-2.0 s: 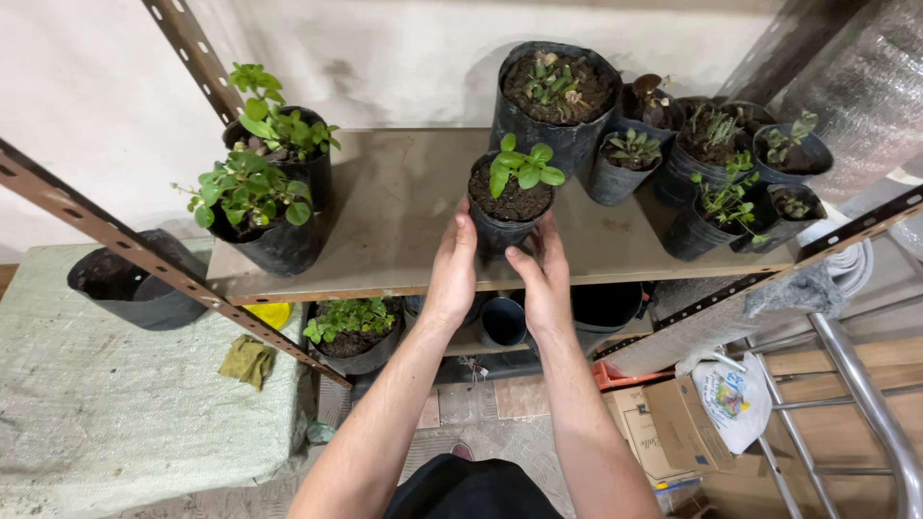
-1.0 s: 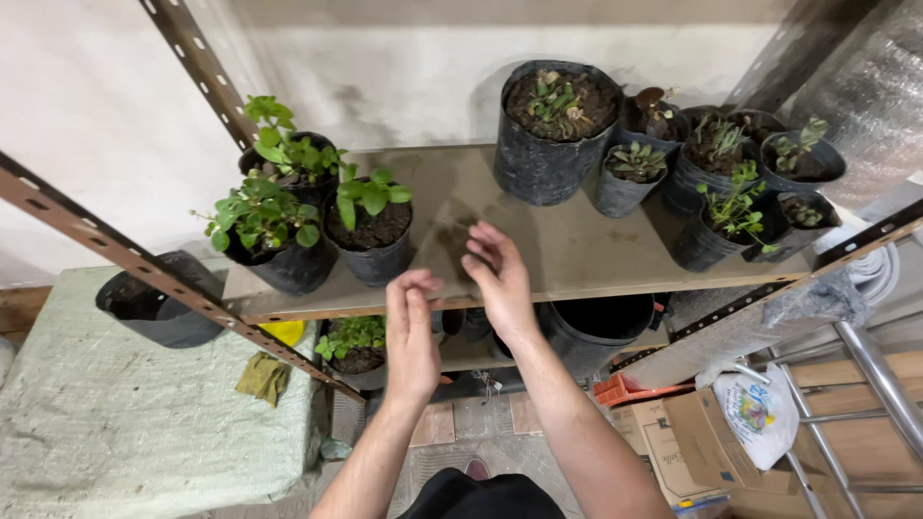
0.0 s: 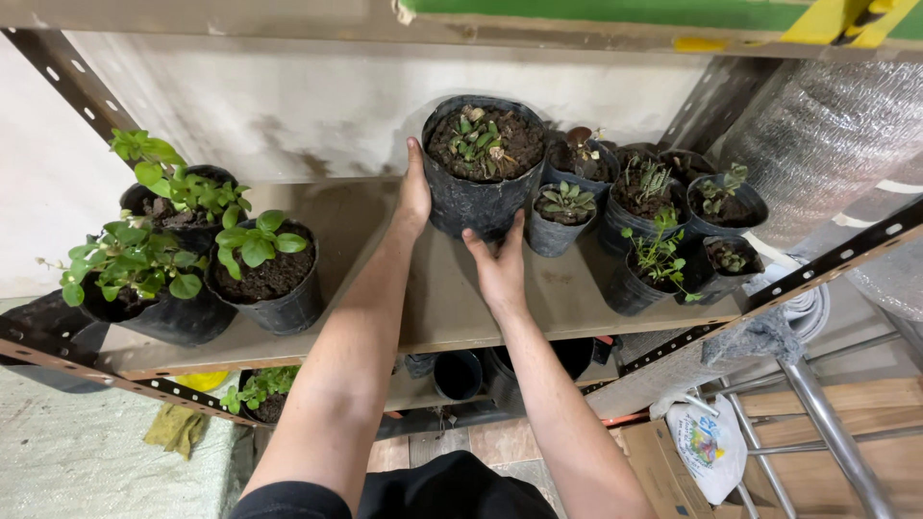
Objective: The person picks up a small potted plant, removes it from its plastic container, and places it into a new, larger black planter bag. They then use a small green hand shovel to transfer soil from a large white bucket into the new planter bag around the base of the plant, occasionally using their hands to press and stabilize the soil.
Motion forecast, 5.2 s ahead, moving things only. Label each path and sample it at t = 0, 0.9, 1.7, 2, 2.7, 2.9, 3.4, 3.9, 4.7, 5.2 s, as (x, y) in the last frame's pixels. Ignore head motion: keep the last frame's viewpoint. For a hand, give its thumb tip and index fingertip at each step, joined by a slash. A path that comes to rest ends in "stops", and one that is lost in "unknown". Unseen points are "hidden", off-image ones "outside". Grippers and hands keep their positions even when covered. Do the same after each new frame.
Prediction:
large black pot with succulents: (483, 164) (468, 197) (469, 227) (465, 268) (267, 455) outside outside outside (83, 413) (93, 419)
left hand: (422, 122)/(437, 138) (386, 188)/(388, 203) (389, 200)/(415, 202) (369, 263)/(393, 247) (115, 496)/(167, 434) outside/(17, 518) outside outside (41, 429)/(68, 406) (47, 387)/(68, 388)
right hand: (465, 228)/(520, 207) (526, 217)/(522, 210) (539, 223)/(519, 218) (535, 282)/(516, 268) (389, 452)/(377, 418) (279, 495)/(273, 462) outside/(5, 510) (48, 403)/(44, 405) (143, 368)/(122, 377) (165, 378)/(149, 384)

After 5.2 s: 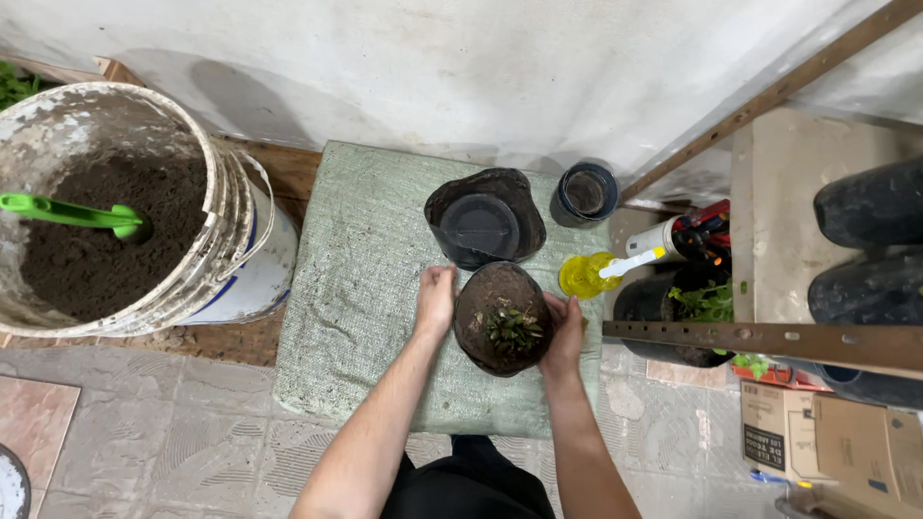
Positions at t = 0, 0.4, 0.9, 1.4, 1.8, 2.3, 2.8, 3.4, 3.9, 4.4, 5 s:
black planter bag without a plant: (485, 219) (481, 219) (369, 263) (350, 306) (328, 317) (313, 315) stops
green hand shovel: (84, 216) (84, 216) (84, 216) (84, 216) (84, 216) (84, 216) (84, 216) (151, 217) (112, 141) (277, 231) (282, 193)
left hand: (455, 273)/(454, 272) (448, 248)/(422, 242) (340, 302)/(327, 291) (318, 341)/(306, 326) (310, 332)/(290, 321) (158, 352)/(188, 314) outside outside outside outside outside
right hand: (577, 300)/(546, 296) (577, 319)/(569, 317) (443, 307)/(438, 302) (388, 321)/(403, 311) (378, 321)/(388, 306) (361, 284)/(402, 253) (71, 236)/(73, 193) (138, 221)/(164, 199) (136, 150)/(158, 143) (287, 244)/(282, 248) (303, 204)/(308, 210)

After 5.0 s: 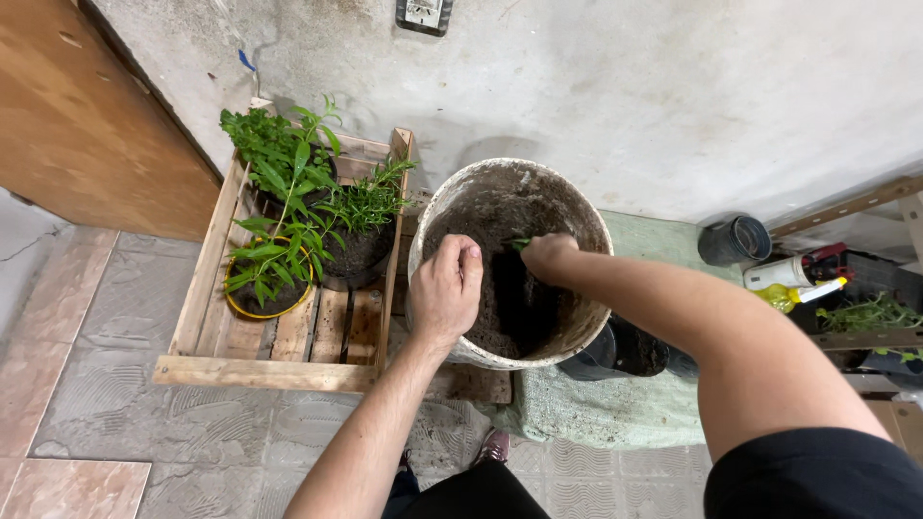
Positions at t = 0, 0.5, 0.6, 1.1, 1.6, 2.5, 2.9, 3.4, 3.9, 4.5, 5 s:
green hand shovel: (522, 245) (528, 275) (521, 247) (512, 246) (518, 258) (512, 288) (517, 298) (545, 265) (567, 266) (735, 316) (647, 348)
left hand: (472, 246)/(473, 248) (474, 244)/(477, 249) (476, 246)/(474, 249) (477, 247)/(476, 250) (476, 252)/(478, 256) (474, 249)/(476, 253) (472, 249)/(475, 251) (489, 250)/(487, 229) (492, 251)/(484, 233) (486, 253)/(476, 235) (479, 250)/(469, 235)
right hand: (545, 254)/(552, 259) (548, 290)/(559, 292) (546, 278)/(555, 276) (534, 270)/(551, 264) (514, 264)/(519, 267) (515, 290)/(528, 298) (530, 300)/(546, 300) (573, 286)/(586, 277) (603, 290)/(621, 283) (777, 354)/(795, 345) (675, 378)/(680, 370)

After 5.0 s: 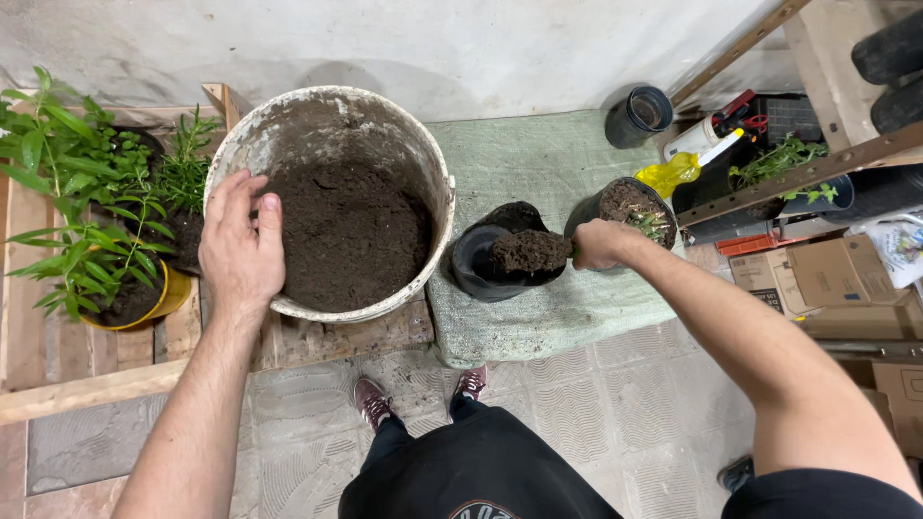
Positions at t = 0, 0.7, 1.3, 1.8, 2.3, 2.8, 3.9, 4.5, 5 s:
green hand shovel: (547, 251) (538, 234) (533, 150) (366, 128) (375, 198) (385, 235) (417, 210) (558, 193) (538, 239)
left hand: (269, 197)/(263, 183) (274, 195)/(269, 183) (279, 197)/(275, 192) (275, 189)/(267, 184) (276, 186)/(266, 179) (273, 186)/(267, 182) (280, 191)/(283, 193) (283, 194)/(285, 199) (289, 193)/(288, 202)
right hand: (576, 274)/(585, 264) (567, 261)/(567, 258) (562, 199)/(586, 186) (398, 144)/(404, 145) (393, 191)/(404, 194) (399, 230)/(411, 234) (464, 216)/(461, 218) (615, 210)/(621, 207) (580, 248)/(588, 249)

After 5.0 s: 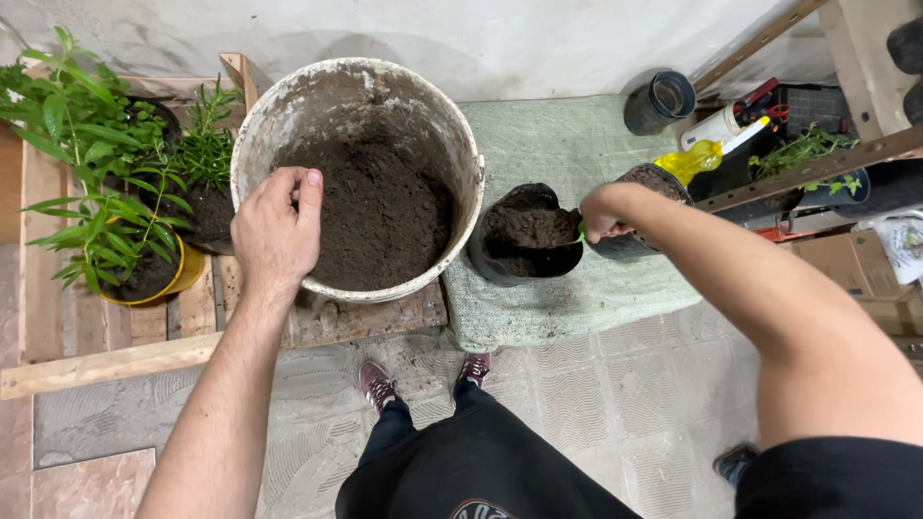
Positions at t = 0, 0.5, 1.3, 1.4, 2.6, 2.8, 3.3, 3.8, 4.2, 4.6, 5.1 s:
green hand shovel: (555, 228) (559, 214) (524, 223) (526, 211) (585, 142) (517, 84) (412, 127) (426, 166) (408, 174) (417, 190) (401, 204)
left hand: (315, 172)/(312, 182) (319, 175)/(318, 186) (325, 175)/(322, 187) (326, 176)/(323, 188) (313, 172)/(314, 182) (301, 174)/(307, 182) (303, 168)/(304, 184) (303, 166)/(306, 183) (296, 167)/(303, 182) (296, 164)/(305, 181) (310, 170)/(306, 157)
right hand: (598, 238)/(606, 239) (599, 226)/(600, 222) (571, 229)/(574, 233) (565, 220)/(568, 227) (616, 150)/(635, 169) (549, 102)/(610, 109) (402, 135)/(414, 140) (413, 171)/(424, 175) (402, 181)/(410, 184) (405, 197)/(413, 197) (433, 202)/(440, 200)

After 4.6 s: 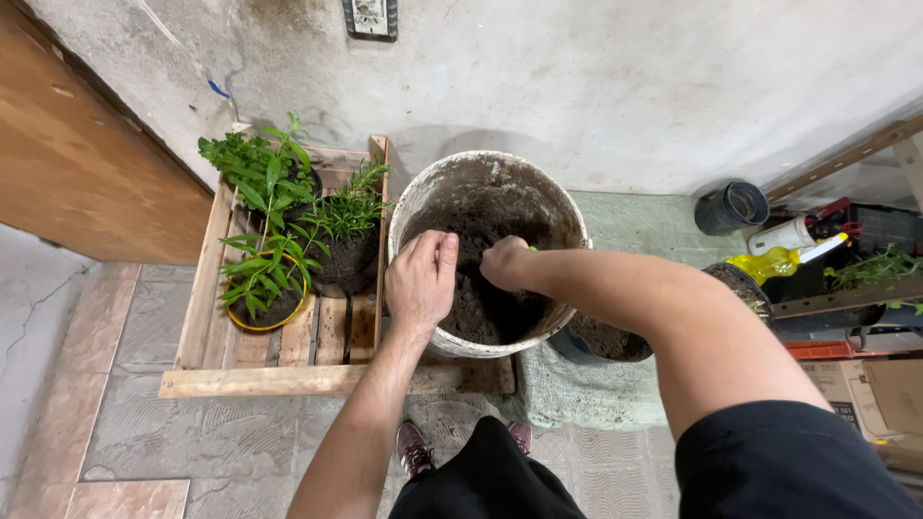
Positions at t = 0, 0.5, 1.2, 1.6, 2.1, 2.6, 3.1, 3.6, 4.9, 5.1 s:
green hand shovel: (512, 264) (500, 275) (556, 256) (686, 274) (628, 317) (640, 305) (627, 316) (609, 306) (622, 326) (608, 302)
left hand: (453, 235)/(449, 248) (462, 241)/(454, 229) (467, 248)/(457, 224) (463, 250)/(456, 231) (465, 245)/(456, 233) (469, 243)/(460, 236) (473, 243)/(461, 239) stops
right hand: (501, 269)/(506, 270) (530, 277)/(535, 275) (610, 267)/(607, 263) (741, 293)/(741, 282) (660, 328)/(674, 325) (683, 308)/(695, 314) (661, 337)/(657, 320) (640, 330)/(639, 324) (648, 317)/(648, 328) (641, 305)/(639, 314)

